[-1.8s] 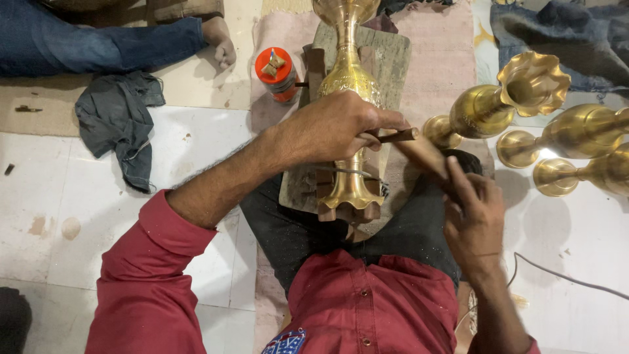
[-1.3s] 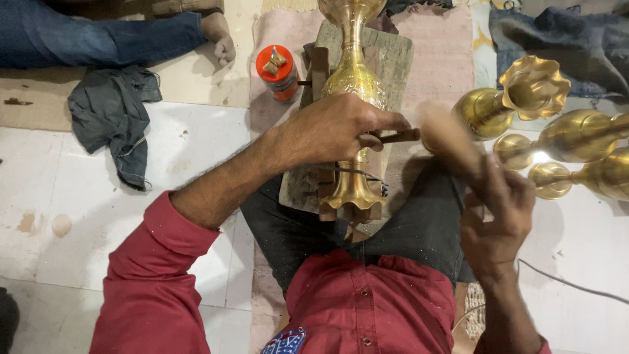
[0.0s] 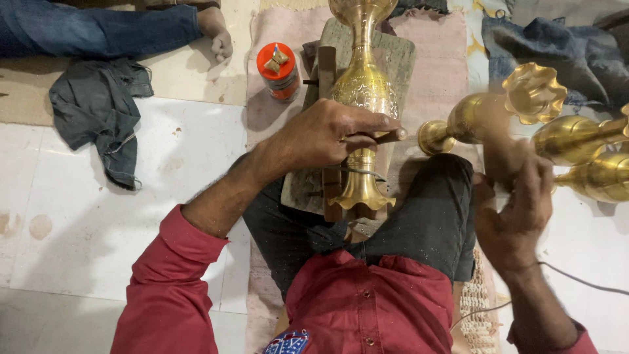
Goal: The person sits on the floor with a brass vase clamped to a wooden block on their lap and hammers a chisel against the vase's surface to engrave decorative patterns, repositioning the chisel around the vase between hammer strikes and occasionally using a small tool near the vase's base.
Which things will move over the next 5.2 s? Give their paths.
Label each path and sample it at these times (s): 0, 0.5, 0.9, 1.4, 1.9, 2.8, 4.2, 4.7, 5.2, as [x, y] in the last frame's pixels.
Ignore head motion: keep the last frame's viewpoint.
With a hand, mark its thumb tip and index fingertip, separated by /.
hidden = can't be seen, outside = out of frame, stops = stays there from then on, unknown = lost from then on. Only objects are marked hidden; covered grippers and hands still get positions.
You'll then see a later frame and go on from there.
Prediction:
wooden mallet stick: [501, 143] [547, 136] [432, 147] [438, 119] [440, 109] [442, 117] [509, 99] [440, 120] [500, 66]
small engraving chisel: [381, 138] [376, 136] [373, 125] [380, 128] [377, 127] [376, 128] [381, 127] [372, 125] [373, 125]
left hand: [376, 149]/[399, 126] [373, 149]/[392, 123] [370, 143]/[380, 107] [379, 144]/[386, 107] [375, 145]/[379, 107] [373, 141]/[382, 106] [373, 140]/[388, 111] [369, 142]/[378, 106] [365, 141]/[377, 103]
right hand: [490, 184]/[498, 152] [485, 176]/[504, 142] [456, 194]/[461, 153] [468, 166]/[469, 122] [476, 155]/[469, 113] [486, 151]/[489, 118] [480, 160]/[500, 120] [472, 169]/[476, 124] [475, 138]/[484, 99]

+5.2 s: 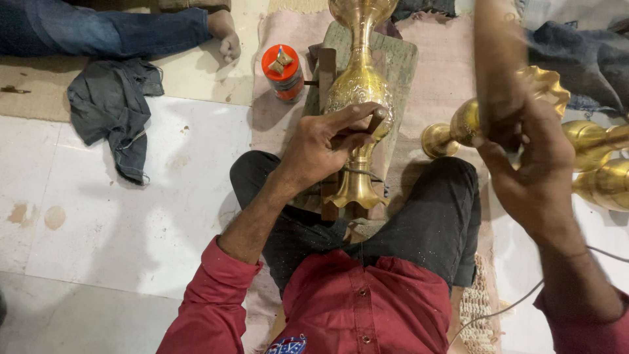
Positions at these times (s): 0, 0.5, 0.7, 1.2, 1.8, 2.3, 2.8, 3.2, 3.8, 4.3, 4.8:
wooden mallet stick: [499, 69] [416, 109] [420, 109] [429, 104] [423, 116] [418, 107] [402, 103] [397, 106] [408, 94] [402, 104] [415, 95]
small engraving chisel: [372, 126] [373, 127] [374, 126] [375, 126] [375, 130] [358, 126] stops
left hand: [365, 142]/[377, 104] [366, 140]/[376, 102] [367, 141]/[378, 103] [369, 141]/[380, 110] [370, 141]/[380, 112] [359, 141]/[357, 105] [360, 140]/[360, 107] [361, 140]/[360, 104] [360, 140]/[361, 109] stops
right hand: [474, 141]/[483, 101] [467, 143]/[465, 112] [465, 147]/[469, 114] [467, 145]/[474, 99] [477, 155]/[471, 123] [470, 133]/[453, 103] [465, 128]/[441, 97] [454, 133]/[441, 107] [452, 137]/[448, 90] [465, 128]/[437, 99] [468, 134]/[453, 100]

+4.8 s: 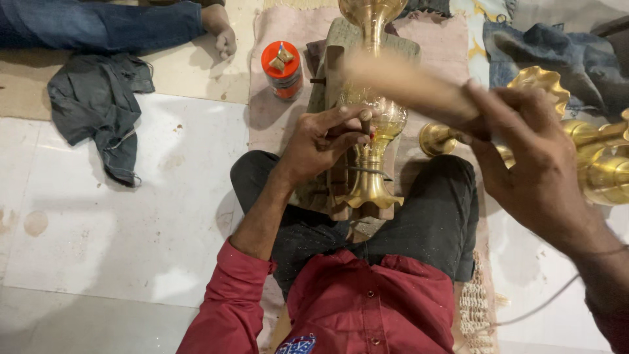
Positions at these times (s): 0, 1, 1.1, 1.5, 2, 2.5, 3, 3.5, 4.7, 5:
wooden mallet stick: [423, 93] [471, 131] [469, 152] [428, 183] [411, 163] [418, 163] [427, 144] [507, 134] [440, 114] [439, 113]
small engraving chisel: [366, 127] [290, 129] [295, 143] [317, 151] [330, 142] [331, 129] [397, 134] [403, 134] [373, 121] [375, 124]
engraved brass vase: [374, 102] [374, 102] [374, 102] [368, 98] [367, 99] [374, 88] stops
left hand: [362, 141]/[367, 112] [296, 132]/[281, 109] [296, 145]/[282, 125] [317, 152]/[306, 134] [325, 148]/[315, 124] [340, 133]/[325, 101] [385, 132]/[409, 119] [393, 142]/[423, 123] [373, 142]/[379, 102] [374, 142]/[380, 102]
right hand: [475, 132]/[461, 99] [449, 189]/[465, 159] [430, 200]/[441, 180] [383, 207]/[401, 193] [377, 185]/[384, 176] [383, 194]/[392, 177] [433, 189]/[451, 147] [467, 184]/[498, 149] [474, 155]/[471, 117] [482, 138]/[467, 112]

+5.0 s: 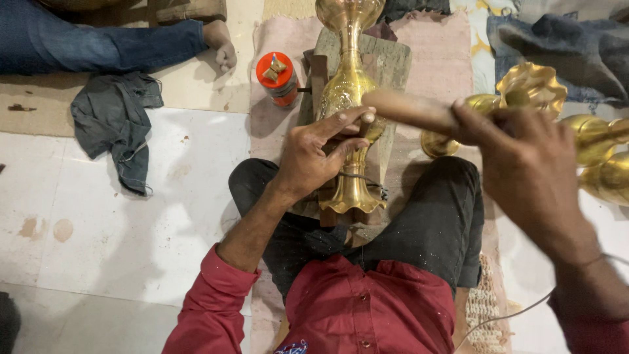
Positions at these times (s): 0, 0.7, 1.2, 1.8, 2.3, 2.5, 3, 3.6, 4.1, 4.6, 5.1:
wooden mallet stick: [432, 115] [454, 97] [434, 115] [437, 114] [440, 121] [431, 135] [434, 127] [491, 130] [503, 120] [453, 137] [438, 129]
small engraving chisel: [364, 129] [364, 128] [364, 129] [366, 127] [366, 127] [352, 116] [372, 133] [373, 131] [370, 133] [366, 133] [365, 133]
left hand: [365, 147]/[367, 107] [362, 147]/[366, 109] [353, 143]/[362, 107] [359, 143]/[368, 106] [362, 141]/[368, 108] [357, 135]/[359, 101] [368, 145]/[378, 117] [373, 146]/[382, 113] [368, 143]/[379, 118] [364, 145]/[373, 118] [362, 141]/[368, 120]
right hand: [478, 139]/[461, 113] [485, 144]/[478, 99] [488, 143]/[472, 110] [490, 141]/[477, 111] [499, 155]/[485, 122] [476, 176]/[469, 133] [468, 170]/[467, 129] [496, 163]/[503, 127] [494, 165]/[498, 125] [489, 165]/[501, 124] [509, 167]/[489, 139]

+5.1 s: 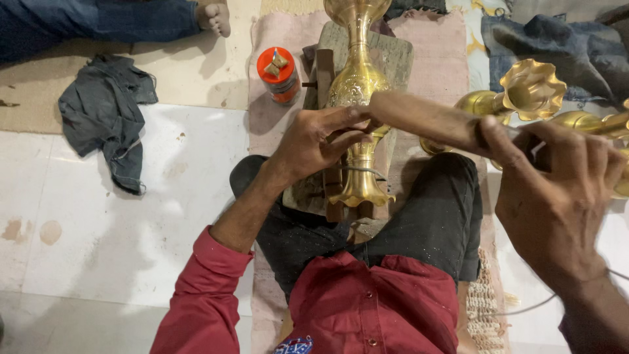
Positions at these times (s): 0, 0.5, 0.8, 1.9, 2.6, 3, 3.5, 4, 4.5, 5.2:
wooden mallet stick: [442, 124] [440, 127] [463, 124] [436, 128] [422, 145] [411, 163] [444, 126] [450, 106] [454, 95] [447, 108]
small engraving chisel: [369, 129] [363, 131] [360, 128] [355, 134] hidden hidden [351, 129] [375, 127] stops
left hand: [366, 137]/[372, 116] [362, 138]/[368, 115] [358, 140]/[361, 120] [351, 140]/[357, 118] [348, 144]/[354, 126] [344, 146]/[355, 130] [358, 143]/[353, 110] [373, 145]/[377, 106] [366, 145]/[376, 106] [371, 145]/[377, 108]
right hand: [511, 161]/[494, 134] [499, 157]/[490, 124] [490, 156]/[486, 114] [490, 161]/[471, 122] [480, 167]/[457, 126] [494, 164]/[461, 137] [482, 173]/[473, 127] [482, 151]/[474, 109] [493, 138]/[499, 95] [507, 142]/[496, 101]

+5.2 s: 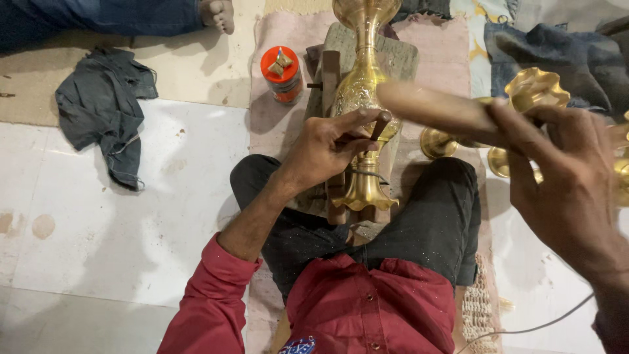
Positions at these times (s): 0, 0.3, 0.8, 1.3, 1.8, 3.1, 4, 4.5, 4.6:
wooden mallet stick: [452, 113] [496, 87] [460, 107] [440, 114] [434, 116] [369, 165] [360, 135] [360, 128] [362, 125]
small engraving chisel: [377, 130] [375, 131] [374, 131] [370, 134] [364, 136] [337, 173] [339, 144] [340, 140] [335, 138]
left hand: [374, 148]/[381, 111] [372, 149]/[379, 111] [372, 150]/[376, 109] [366, 147]/[369, 122] [362, 143]/[365, 127] [329, 181]/[318, 125] [333, 138]/[334, 102] [339, 139]/[333, 129] [336, 136]/[330, 126]
right hand: [511, 149]/[501, 108] [499, 148]/[494, 105] [513, 146]/[508, 90] [517, 143]/[483, 104] [515, 153]/[469, 121] [373, 187]/[389, 161] [382, 150]/[405, 132] [377, 139]/[399, 125] [375, 140]/[397, 122]

